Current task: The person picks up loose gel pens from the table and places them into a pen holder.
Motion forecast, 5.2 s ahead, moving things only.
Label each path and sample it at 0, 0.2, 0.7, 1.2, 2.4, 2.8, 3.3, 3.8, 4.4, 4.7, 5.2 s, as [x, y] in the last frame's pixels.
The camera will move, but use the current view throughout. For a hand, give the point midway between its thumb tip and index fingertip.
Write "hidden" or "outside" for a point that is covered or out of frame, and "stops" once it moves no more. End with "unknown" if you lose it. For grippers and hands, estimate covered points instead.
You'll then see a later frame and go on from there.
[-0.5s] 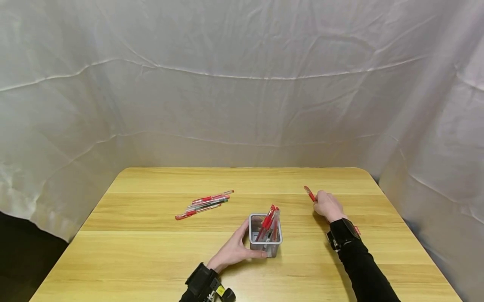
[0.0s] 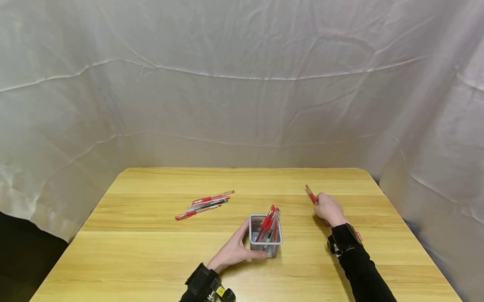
red gel pen: [315, 200] [314, 201] [310, 201] [304, 199] [308, 188] [292, 194] [275, 203] [267, 209] [258, 222] [259, 225] hidden
right hand: [318, 205] [318, 204] [312, 201] [306, 198] [311, 193] [294, 198] [276, 203] [269, 209] [265, 212] [279, 203] [274, 225]

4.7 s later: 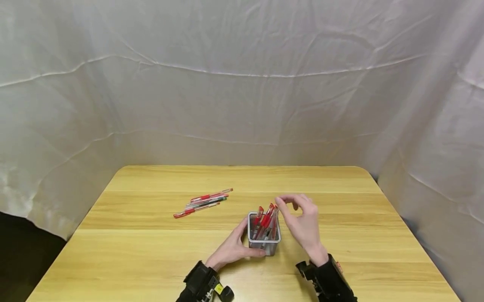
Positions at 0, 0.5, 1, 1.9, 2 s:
left hand: [263, 231] [265, 233] [264, 235] [243, 224] [237, 218]
right hand: [278, 201] [272, 223] [266, 227] stops

